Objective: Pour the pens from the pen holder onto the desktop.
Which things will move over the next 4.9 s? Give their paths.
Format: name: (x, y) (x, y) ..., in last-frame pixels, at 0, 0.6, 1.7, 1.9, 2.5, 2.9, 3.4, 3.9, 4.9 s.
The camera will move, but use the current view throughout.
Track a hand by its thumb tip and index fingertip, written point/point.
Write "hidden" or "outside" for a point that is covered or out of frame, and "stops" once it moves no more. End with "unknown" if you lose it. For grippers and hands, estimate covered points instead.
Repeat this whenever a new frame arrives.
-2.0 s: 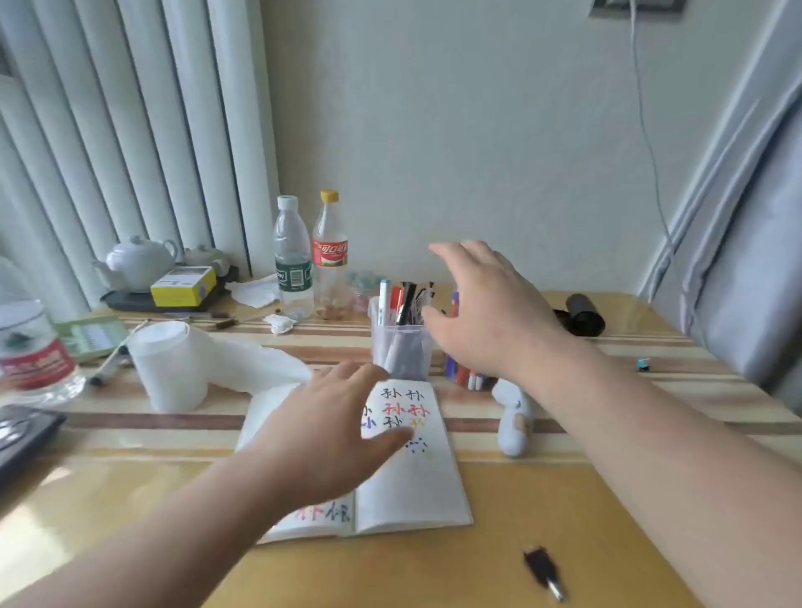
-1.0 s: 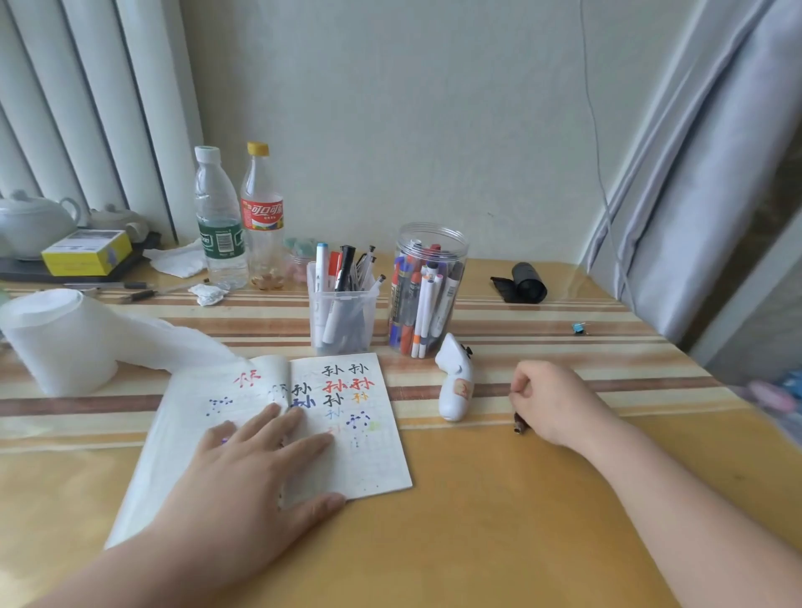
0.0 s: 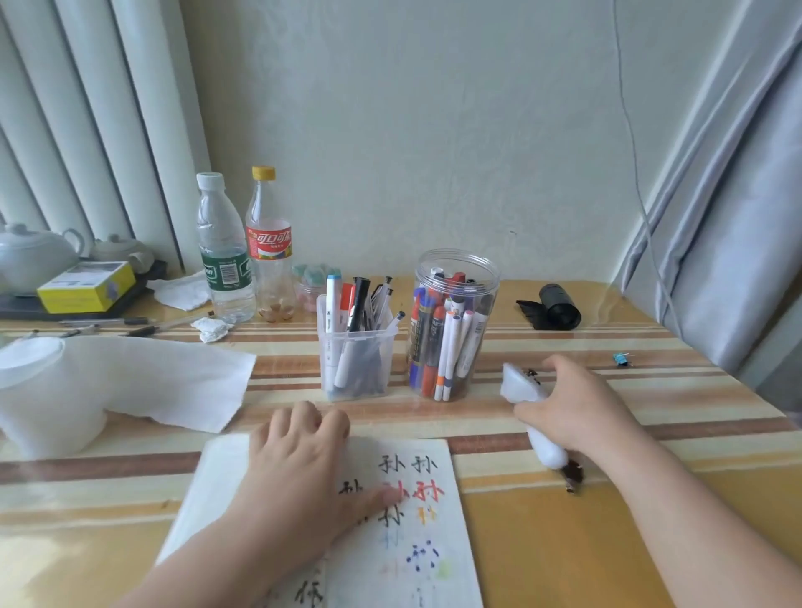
open exercise book: (351, 539) (403, 535) (411, 545) stops
white handheld thermometer: (533, 416) (547, 358) (567, 386) stops
round clear plastic jar: (450, 326) (450, 326) (466, 353) (456, 343) (426, 389) (419, 369) (387, 361) (439, 345) (517, 347)
bunch of assorted markers: (446, 336) (446, 336) (466, 351) (452, 349) (430, 386) (419, 372) (383, 368) (428, 365) (422, 406)
left hand: (405, 488)/(346, 438) (443, 447)/(384, 422) (378, 397)/(343, 356) (353, 378)/(301, 337) (402, 399)/(361, 337) (365, 362)/(329, 333) (290, 349)/(334, 357) (319, 360)/(340, 356) (392, 390)/(378, 366)
right hand: (520, 408)/(544, 365) (519, 369)/(547, 339) (432, 410)/(481, 329) (444, 413)/(477, 313) (429, 414)/(458, 304) (473, 330)/(455, 322) (427, 331)/(443, 294) (534, 295)/(514, 300) (589, 299)/(567, 317)

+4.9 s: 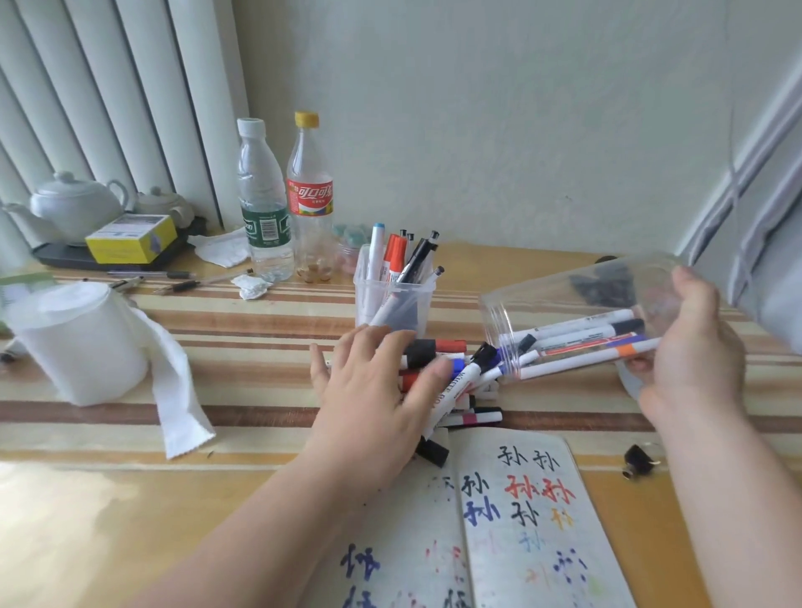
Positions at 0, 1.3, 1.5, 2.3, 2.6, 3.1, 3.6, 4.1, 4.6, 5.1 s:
round clear plastic jar: (583, 318) (464, 285) (445, 283) (583, 282) (630, 288) (649, 197) (515, 265) (574, 228) (527, 245) (527, 245)
square translucent pen holder: (395, 301) (395, 301) (395, 301) (395, 301) (395, 301) (395, 301) (395, 301) (395, 301) (395, 301) (370, 279)
bunch of assorted markers: (470, 376) (454, 363) (427, 376) (417, 368) stops
left hand: (446, 356)/(425, 331) (463, 390)/(386, 290) (447, 397)/(404, 309) (449, 380)/(422, 324) (453, 391)/(422, 332) (466, 422)/(419, 321) (482, 374)/(457, 299) (431, 360)/(413, 320) (413, 356)/(409, 339) (448, 414)/(420, 323)
right hand: (681, 266)/(648, 287) (543, 243)/(547, 221) (556, 238)/(558, 217) (724, 231)/(683, 220) (772, 243)/(729, 254) (710, 269)/(596, 283) (466, 425)/(473, 301) (504, 279)/(566, 250) (502, 277)/(555, 255) (394, 283)/(401, 291)

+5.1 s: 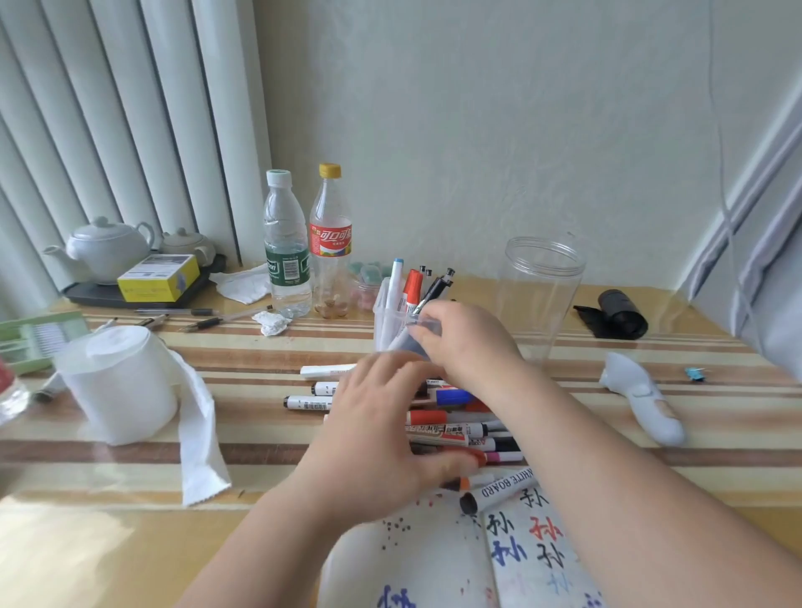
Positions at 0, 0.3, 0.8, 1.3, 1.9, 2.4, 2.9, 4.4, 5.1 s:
square translucent pen holder: (401, 326) (430, 288) (428, 324) (298, 326) (352, 347) (421, 373) (429, 378) (317, 319) (370, 316)
white marker with light blue ends: (393, 291) (445, 260) (468, 309) (314, 302) (407, 356) hidden hidden (438, 435) (438, 435)
bunch of assorted markers: (445, 420) (445, 420) (445, 420) (445, 420) (424, 418) (418, 397) stops
left hand: (474, 453)/(444, 364) (441, 456)/(416, 363) (425, 388)/(356, 316) (255, 316)/(302, 295) (357, 351)/(347, 307) (417, 411)/(379, 311) (436, 410)/(396, 308) (253, 311)/(282, 316) (297, 330)/(348, 332)
right hand: (413, 323)/(420, 329) (458, 286)/(449, 297) (474, 337)/(461, 332) (446, 508)/(445, 367) (450, 457)/(475, 332) (437, 449)/(448, 361) (430, 430)/(432, 379) (411, 437)/(413, 360) (372, 369)/(405, 289)

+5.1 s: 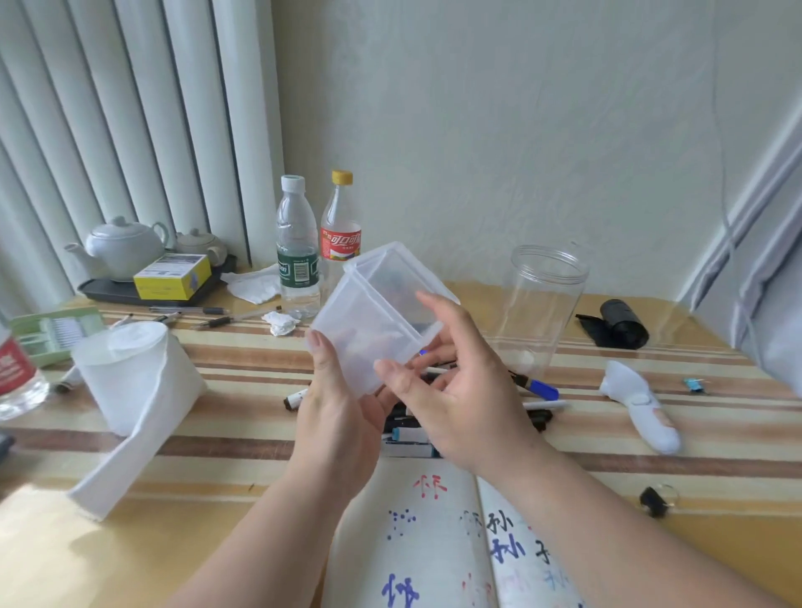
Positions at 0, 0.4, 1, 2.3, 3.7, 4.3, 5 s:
open exercise book: (464, 539) (464, 539) (464, 539) (464, 539) (464, 539) (493, 599) (558, 600)
square translucent pen holder: (380, 320) (406, 275) (427, 278) (428, 307) stops
left hand: (312, 331)/(358, 334) (348, 336)/(359, 328) (327, 344)/(331, 357) (369, 352)/(373, 348) (394, 433)/(358, 439) (366, 493)/(355, 511) (551, 510)/(543, 537)
right hand: (382, 370)/(415, 295) (403, 307)/(440, 265) (441, 293)/(446, 272) (520, 414)/(509, 410) (502, 460)/(515, 438) (450, 547)/(469, 487) (547, 453)/(532, 436)

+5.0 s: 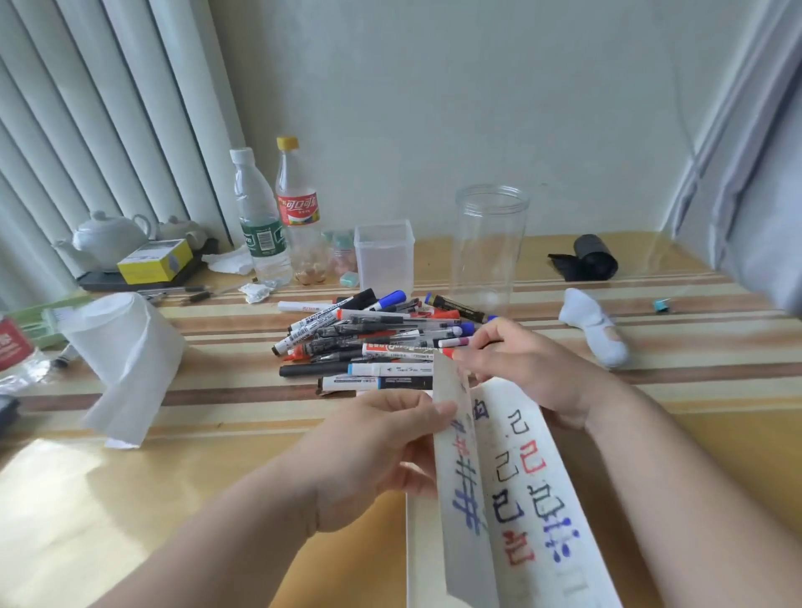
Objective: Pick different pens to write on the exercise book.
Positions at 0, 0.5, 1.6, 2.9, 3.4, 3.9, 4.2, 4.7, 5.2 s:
open exercise book: (495, 495) (456, 490) (427, 525) (424, 528) (423, 522) (435, 485) (421, 474) (399, 500) (399, 500)
white marker with light blue ends: (391, 370) (391, 370) (391, 370) (391, 370) (391, 370) (391, 370) (387, 367) (389, 364) (383, 395)
left hand: (455, 403)/(458, 432) (397, 381)/(425, 400) (324, 452)/(327, 376) (264, 371)/(299, 395) (338, 477)/(337, 412) (346, 529)/(368, 500) (392, 496)/(435, 426) (372, 466)/(371, 404) (364, 466)/(355, 404)
right hand: (456, 358)/(469, 356) (432, 391)/(430, 355) (404, 486)/(370, 425) (387, 511)/(362, 463) (390, 570)/(340, 472) (435, 439)/(385, 411) (419, 379)/(401, 368) (403, 363)/(394, 360) (367, 363)/(383, 368)

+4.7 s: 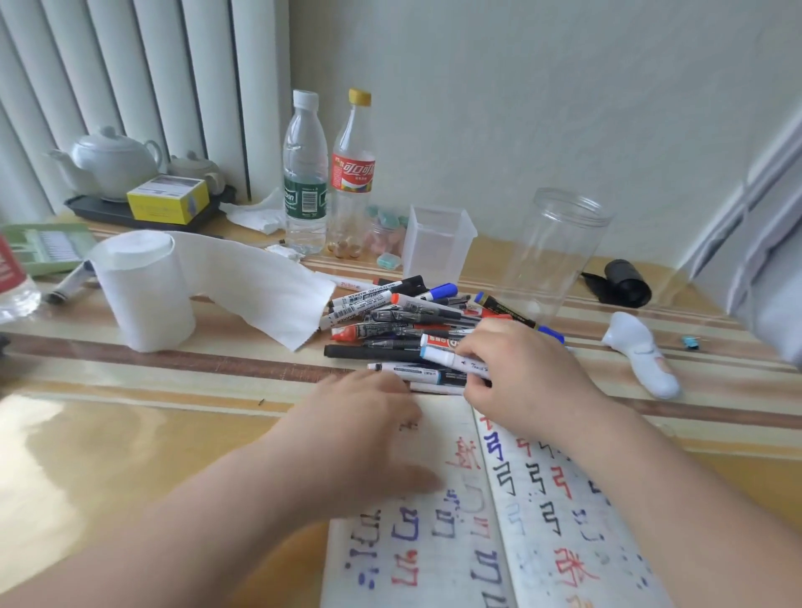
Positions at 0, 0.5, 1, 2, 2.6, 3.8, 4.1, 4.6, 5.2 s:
white marker with light blue ends: (461, 364) (467, 400) (464, 365) (620, 324) (467, 393) (467, 395) (461, 400) (470, 396) (525, 358)
left hand: (455, 476)/(436, 403) (437, 473)/(419, 401) (449, 379)/(441, 392) (424, 353)/(387, 391) (372, 297)/(362, 347) (391, 318)/(368, 364) (392, 318)/(369, 365) (392, 319)/(369, 365) (436, 368)/(419, 358)
right hand: (474, 365)/(459, 359) (448, 361)/(462, 368) (472, 332)/(458, 358) (560, 298)/(587, 354) (406, 411)/(403, 404) (406, 409)/(405, 414) (392, 414)/(402, 419) (413, 415)/(414, 420) (492, 335)/(481, 360)

